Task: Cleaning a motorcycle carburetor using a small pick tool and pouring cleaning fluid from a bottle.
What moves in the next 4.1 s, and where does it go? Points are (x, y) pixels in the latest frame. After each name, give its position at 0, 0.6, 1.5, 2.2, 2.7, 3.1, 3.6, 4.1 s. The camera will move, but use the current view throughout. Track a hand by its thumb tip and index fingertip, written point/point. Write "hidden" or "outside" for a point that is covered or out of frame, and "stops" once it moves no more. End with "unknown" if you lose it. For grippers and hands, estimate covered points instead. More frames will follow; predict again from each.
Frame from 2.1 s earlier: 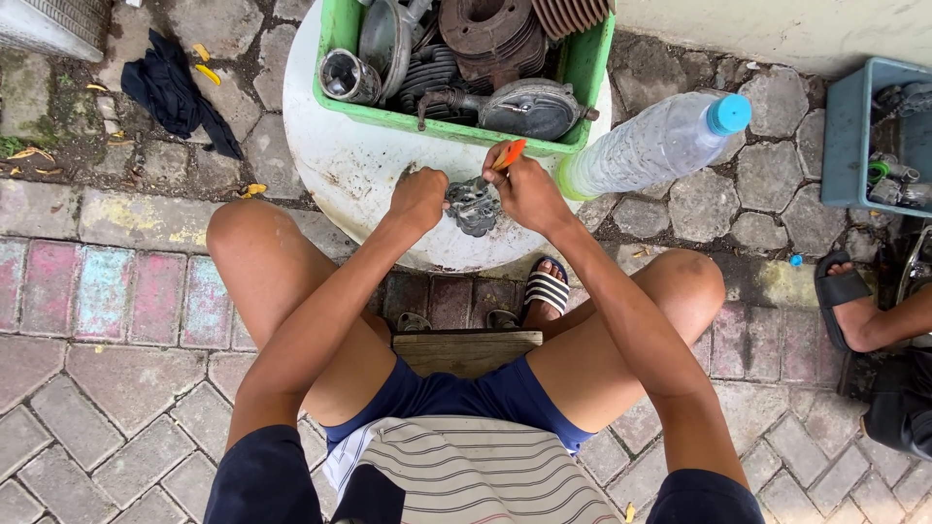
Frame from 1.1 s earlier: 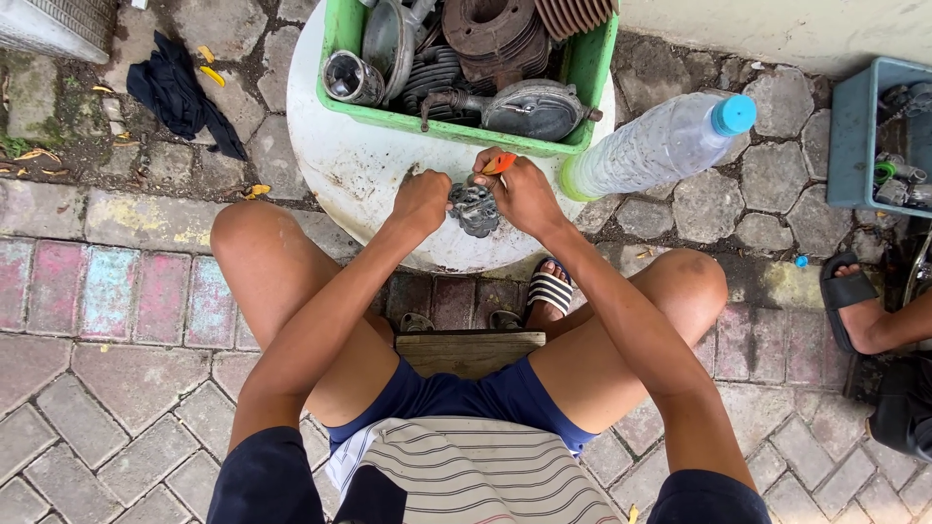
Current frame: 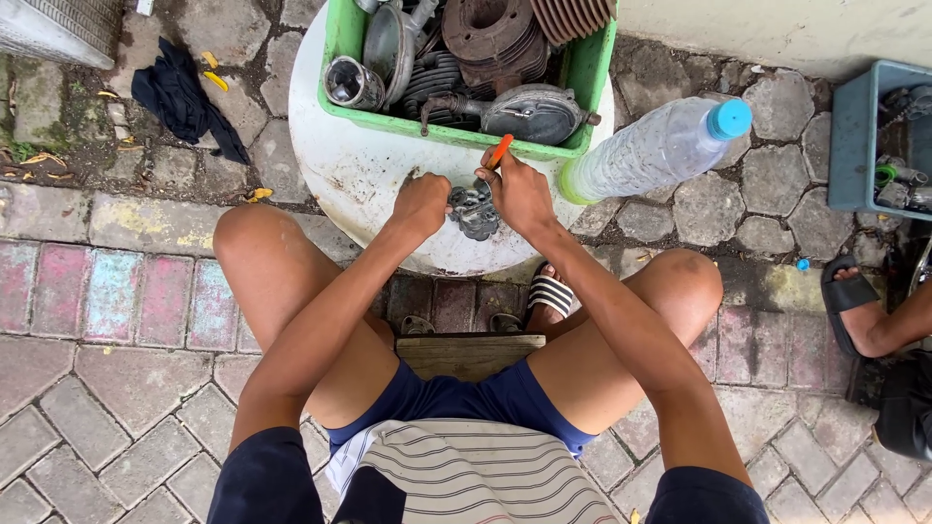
small orange-handled brush: (495, 157) (491, 157) (478, 193) (516, 167) (509, 172) (497, 170) (493, 162) (521, 158)
right hand: (482, 172)/(488, 165) (472, 169)/(473, 164) (472, 216)/(473, 213) (501, 175)/(501, 172) (492, 177)/(491, 173) (487, 176)/(486, 171) (485, 175)/(487, 174) (503, 172)/(505, 170)

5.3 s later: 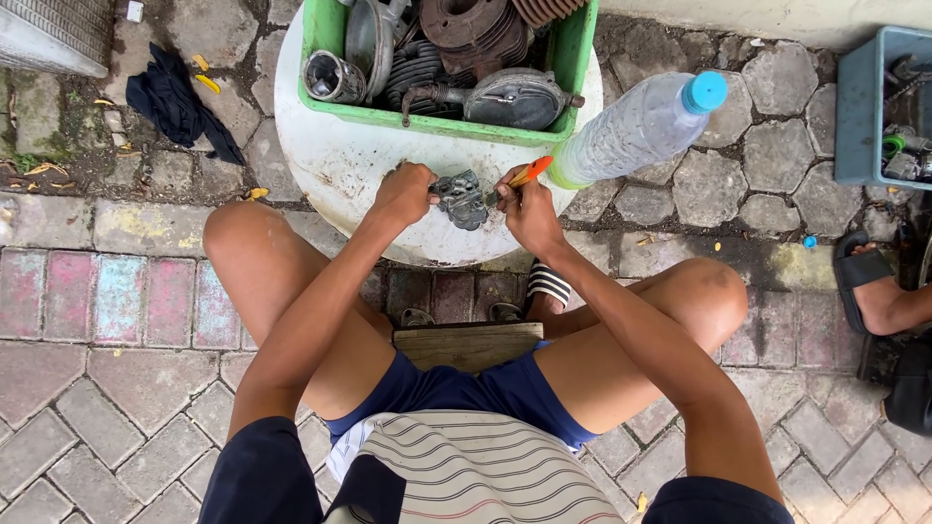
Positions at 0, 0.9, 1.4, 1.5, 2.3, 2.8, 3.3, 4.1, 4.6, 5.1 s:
small orange-handled brush: (524, 175) (489, 174) (456, 155) (467, 146) (472, 171) (466, 203) (450, 175) (460, 157) (476, 161) (486, 162)
left hand: (432, 196)/(430, 193) (438, 198)/(429, 205) (436, 204)/(434, 206) (434, 202)/(436, 198) (430, 204)/(435, 194) (432, 197)/(437, 180) (429, 197)/(436, 186) (432, 201)/(434, 183) (445, 204)/(440, 174) (452, 215)/(454, 169)
right hand: (504, 188)/(505, 185) (474, 176)/(472, 170) (448, 172)/(449, 173) (453, 167)/(448, 168) (457, 182)/(454, 178) (451, 209)/(450, 202) (441, 190)/(441, 182) (441, 170)/(443, 165) (463, 171)/(465, 170) (467, 175)/(470, 173)

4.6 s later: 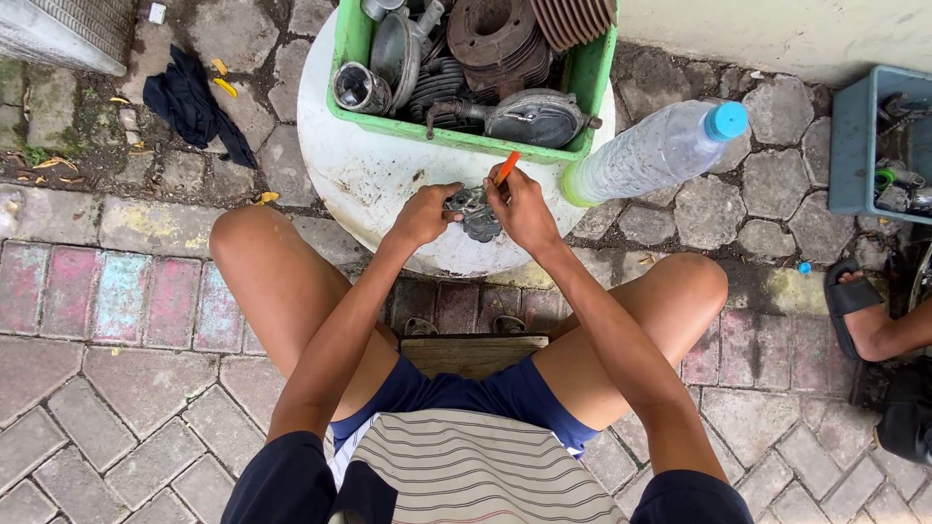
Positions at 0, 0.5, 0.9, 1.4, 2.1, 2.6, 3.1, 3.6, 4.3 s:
small orange-handled brush: (502, 173) (512, 175) (518, 170) (509, 177) (519, 180) (528, 173) (512, 203) (485, 224) (483, 227)
left hand: (464, 214)/(460, 184) (471, 225)/(475, 181) (473, 226)/(478, 185) (480, 217)/(481, 181) (489, 207)/(487, 178) (474, 198)/(464, 191) (459, 205)/(466, 182) stops
right hand: (490, 183)/(491, 181) (493, 187)/(495, 185) (498, 181)/(500, 180) (498, 184)/(498, 180) (507, 186)/(505, 181) (512, 177)/(511, 175) (495, 202)/(495, 196) (478, 225)/(469, 219) (475, 232)/(468, 223)

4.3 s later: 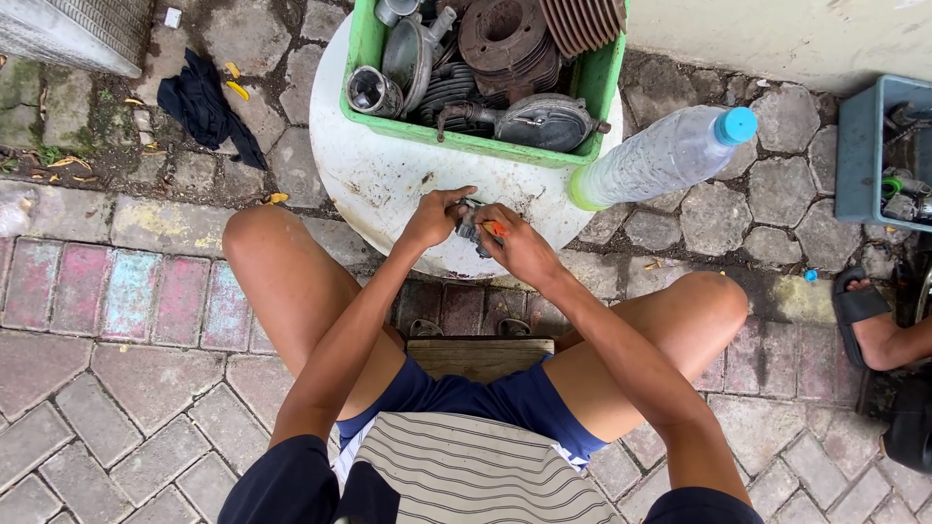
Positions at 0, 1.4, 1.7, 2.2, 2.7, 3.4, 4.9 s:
grey metal carburetor: (470, 224) (472, 226) (473, 225) (474, 225) (476, 223) (490, 234) (488, 229)
small orange-handled brush: (491, 227) (493, 219) (496, 220) (505, 224) (516, 231) (545, 251) (536, 260)
left hand: (464, 205)/(474, 186) (463, 205)/(473, 189) (463, 204)/(473, 188) (464, 204)/(473, 189) (462, 202)/(470, 189) (487, 252)/(499, 208) (486, 252)/(496, 205)
right hand: (483, 232)/(476, 223) (482, 228)/(478, 223) (488, 221)/(483, 216) (495, 234)/(490, 231) (508, 239)/(497, 232) (532, 248)/(518, 238) (523, 251)/(512, 246)

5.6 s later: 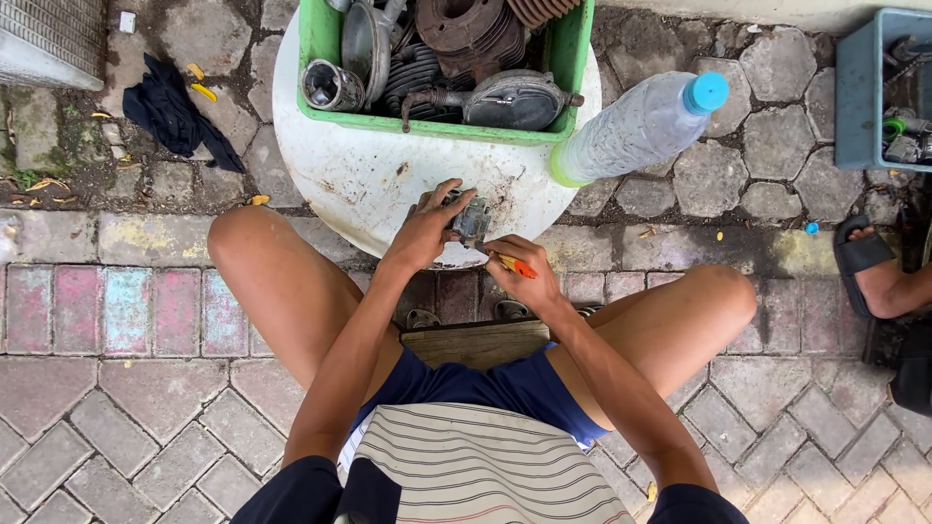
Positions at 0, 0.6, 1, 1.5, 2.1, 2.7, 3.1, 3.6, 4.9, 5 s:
grey metal carburetor: (467, 218) (467, 217) (469, 217) (471, 217) (452, 225) (442, 217) stops
small orange-handled brush: (507, 261) (512, 261) (520, 259) (539, 236) (527, 233) (513, 222) (505, 217) (503, 208) (501, 187) (500, 186)
left hand: (465, 237)/(475, 191) (463, 235)/(473, 190) (465, 236)/(474, 190) (482, 246)/(477, 188) (464, 240)/(447, 211) (448, 231)/(435, 205) (448, 232)/(435, 207) (445, 231)/(433, 208) (455, 236)/(441, 206) (455, 236)/(441, 206)
right hand: (496, 250)/(484, 244) (496, 252)/(486, 246) (502, 248)/(490, 241) (516, 230)/(507, 223) (509, 225)/(498, 217) (493, 216)/(482, 211) (485, 207)/(472, 202) (491, 210)/(478, 207) (486, 180)/(471, 187) (488, 177)/(472, 185)

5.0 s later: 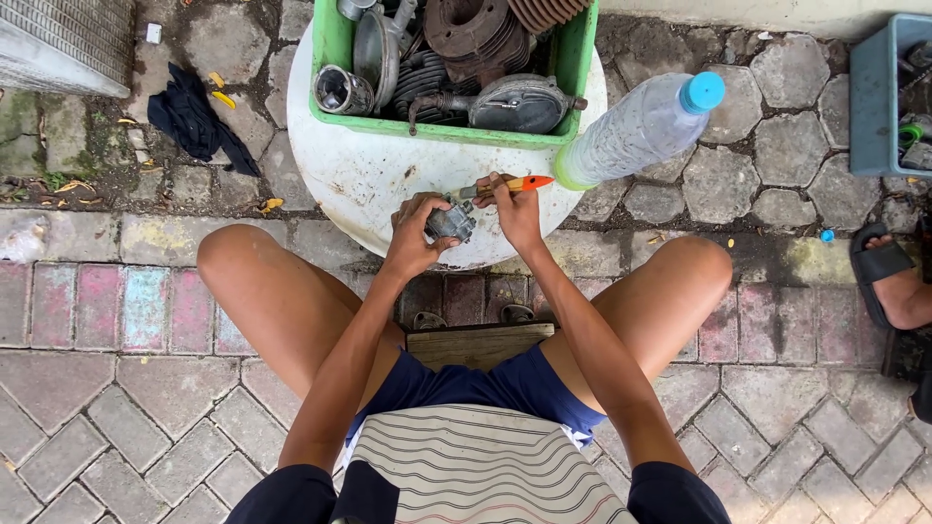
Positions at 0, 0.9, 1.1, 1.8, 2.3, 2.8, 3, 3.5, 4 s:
small orange-handled brush: (505, 186) (511, 202) (517, 200) (524, 208) (501, 215) (487, 215) (485, 206) (479, 206) (479, 201)
left hand: (461, 236)/(447, 206) (469, 240)/(441, 191) (463, 235)/(444, 191) (441, 185)/(436, 182) (435, 188)/(435, 183) (421, 184)/(432, 180) stops
right hand: (493, 177)/(477, 186) (497, 194)/(485, 200) (502, 191)/(489, 196) (508, 201)/(501, 199) (471, 210)/(464, 201) (463, 212)/(453, 208) (467, 206)/(459, 202) (459, 206)/(450, 202) (454, 202)/(454, 197)

